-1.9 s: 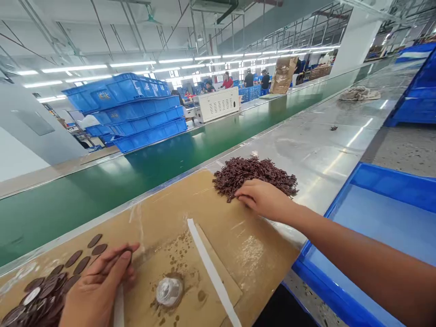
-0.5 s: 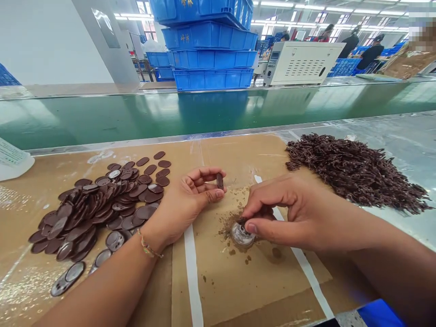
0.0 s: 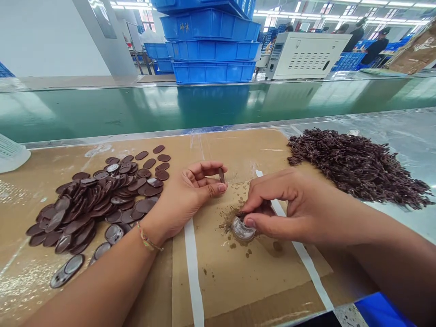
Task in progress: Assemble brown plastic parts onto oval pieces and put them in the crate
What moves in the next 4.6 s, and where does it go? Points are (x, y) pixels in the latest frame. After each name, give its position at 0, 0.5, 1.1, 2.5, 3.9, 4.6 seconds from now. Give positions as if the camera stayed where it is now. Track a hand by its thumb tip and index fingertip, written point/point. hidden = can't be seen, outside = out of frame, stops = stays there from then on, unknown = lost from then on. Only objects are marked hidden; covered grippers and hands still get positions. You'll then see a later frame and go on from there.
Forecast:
brown oval plastic piece: (221, 175) (222, 175) (221, 174) (229, 174) (235, 183) (235, 186)
small brown pronged plastic part: (240, 216) (241, 214) (241, 212) (253, 173) (245, 179) (239, 182)
left hand: (233, 185)/(224, 167) (233, 187)/(224, 166) (231, 184)/(223, 166) (238, 186)/(233, 159) (245, 198)/(238, 171) (246, 198)/(238, 172)
right hand: (249, 222)/(249, 226) (247, 222)/(249, 224) (246, 218)/(249, 221) (251, 174)/(254, 177) (247, 188)/(251, 193) (243, 186)/(246, 193)

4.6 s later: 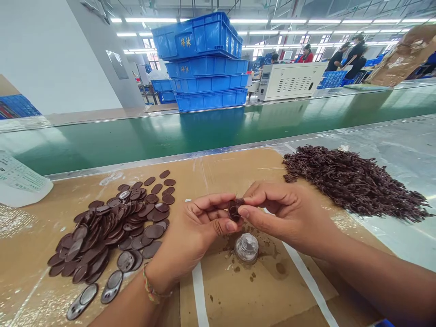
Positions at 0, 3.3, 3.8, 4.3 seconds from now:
brown oval plastic piece: (234, 211) (232, 200) (231, 204) (230, 207)
right hand: (241, 211)/(244, 217) (229, 224)/(234, 214) unknown

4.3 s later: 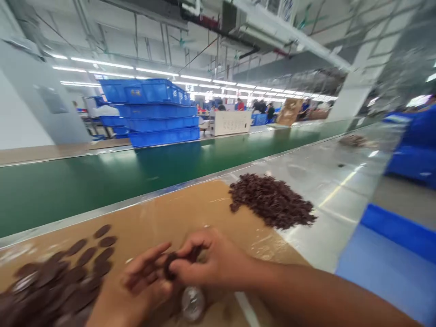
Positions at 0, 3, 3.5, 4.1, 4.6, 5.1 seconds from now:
brown oval plastic piece: (171, 266) outside hidden hidden hidden hidden
small brown pronged plastic part: (174, 263) outside hidden hidden hidden hidden
small brown pronged plastic part: hidden hidden hidden (233, 204) (184, 277) (187, 304)
right hand: (169, 274)/(178, 271) outside (389, 292)/(377, 285) (232, 208)/(233, 210) (188, 284)/(184, 285) (192, 311)/(193, 314)

